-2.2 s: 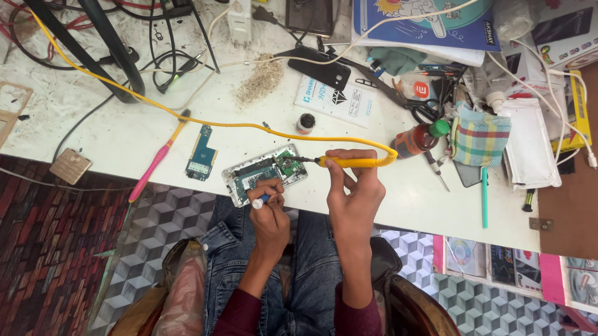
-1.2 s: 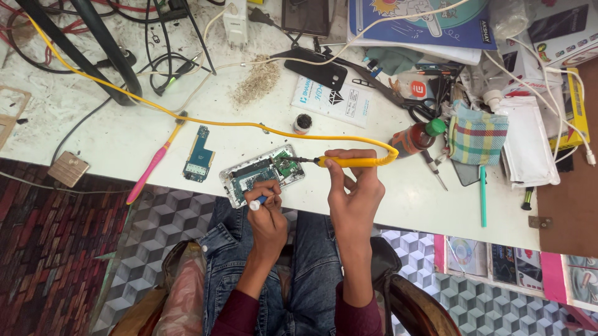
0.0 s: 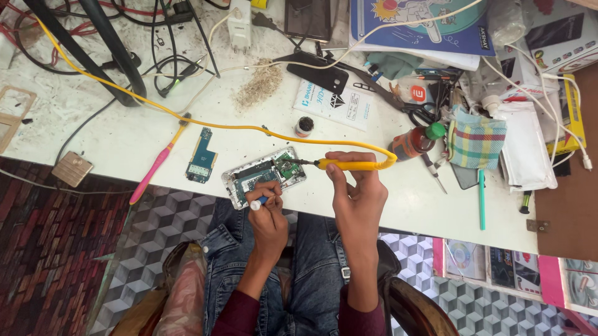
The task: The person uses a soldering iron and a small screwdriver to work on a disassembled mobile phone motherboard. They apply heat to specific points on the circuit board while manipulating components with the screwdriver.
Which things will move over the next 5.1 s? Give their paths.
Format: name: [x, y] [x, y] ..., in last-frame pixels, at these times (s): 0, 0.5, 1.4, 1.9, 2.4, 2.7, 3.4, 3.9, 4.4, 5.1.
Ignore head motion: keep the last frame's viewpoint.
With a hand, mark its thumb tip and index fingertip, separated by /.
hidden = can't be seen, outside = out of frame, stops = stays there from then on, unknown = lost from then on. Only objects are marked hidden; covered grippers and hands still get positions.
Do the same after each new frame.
yellow soldering iron: [341, 165] [343, 164] [333, 167] [336, 167] [354, 162] [357, 157] [339, 156] [351, 157] [339, 160] [338, 159]
right hand: [331, 166]/[340, 158] [333, 164]/[340, 157] [321, 169]/[325, 154] [325, 169]/[331, 153] [342, 163]/[352, 150] [346, 158]/[357, 148] [329, 157]/[335, 145] [344, 160]/[357, 148] [333, 161]/[342, 147] [331, 161]/[339, 148]

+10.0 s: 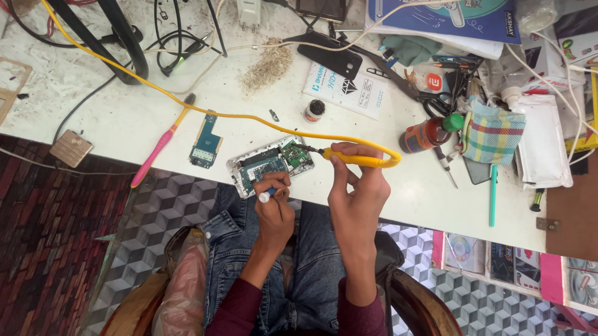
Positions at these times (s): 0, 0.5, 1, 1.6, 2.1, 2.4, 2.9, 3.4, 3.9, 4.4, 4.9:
yellow soldering iron: [345, 158] [369, 150] [355, 147] [360, 149] [352, 152] [352, 154] [352, 157] stops
right hand: [335, 158]/[344, 149] [362, 149]/[374, 145] [346, 147]/[354, 140] [350, 150]/[360, 145] [344, 152]/[360, 138] [346, 154]/[361, 139] [345, 157]/[357, 143] [340, 160]/[348, 146] stops

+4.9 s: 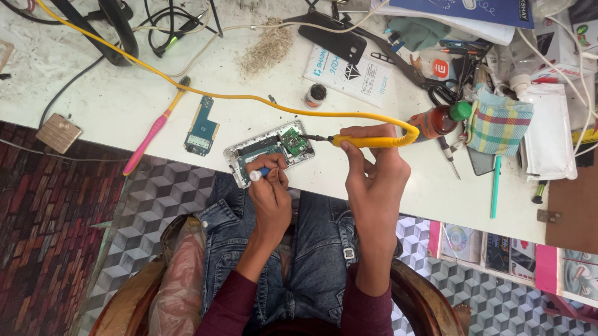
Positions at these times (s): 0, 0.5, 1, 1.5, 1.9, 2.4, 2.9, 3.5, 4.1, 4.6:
small blue screwdriver with white cap: [264, 172] [270, 175] [262, 172] [261, 172] [261, 171] [262, 171] [263, 173] [285, 183] [289, 177] [289, 178]
left hand: [273, 169]/[275, 169] [278, 171]/[280, 171] [273, 165]/[275, 169] [271, 166]/[273, 169] [271, 164]/[273, 168] [271, 167]/[274, 168] [273, 166]/[275, 170] [287, 181]/[289, 176] [295, 174]/[296, 171] [294, 174]/[294, 170]
right hand: [346, 142]/[352, 132] [349, 131]/[359, 121] [351, 138]/[362, 128] [349, 139]/[361, 131] [341, 141]/[346, 130] stops

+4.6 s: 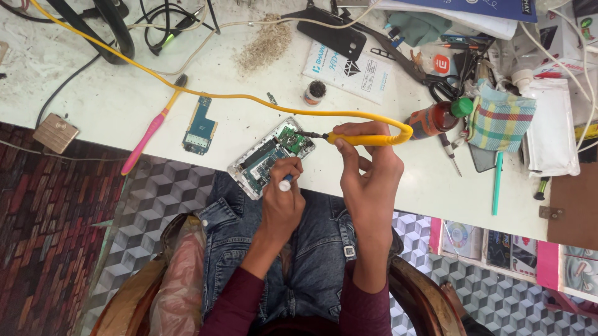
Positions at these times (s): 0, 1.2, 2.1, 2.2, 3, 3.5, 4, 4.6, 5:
yellow soldering iron: [349, 140] [354, 142] [358, 146] [359, 145] [360, 145] [371, 126] [368, 126] [358, 138] [352, 136]
small blue screwdriver with white cap: [288, 178] [261, 164] [252, 162] [252, 161] [252, 161] [251, 160] stops
opened white phone with exposed circuit board: [271, 158] [267, 137] [267, 141] [267, 141] [267, 145] stops
left hand: [293, 174]/[293, 170] [267, 162]/[271, 163] [262, 155]/[264, 160] [261, 155]/[264, 160] [262, 154]/[265, 157] [261, 154]/[266, 156] stops
right hand: [340, 138]/[345, 130] [345, 143]/[348, 133] [350, 145]/[359, 137] [350, 144]/[359, 137] [351, 144]/[360, 135] [360, 129]/[371, 121] [359, 127]/[371, 122] [355, 138]/[370, 123] [349, 137]/[361, 121]

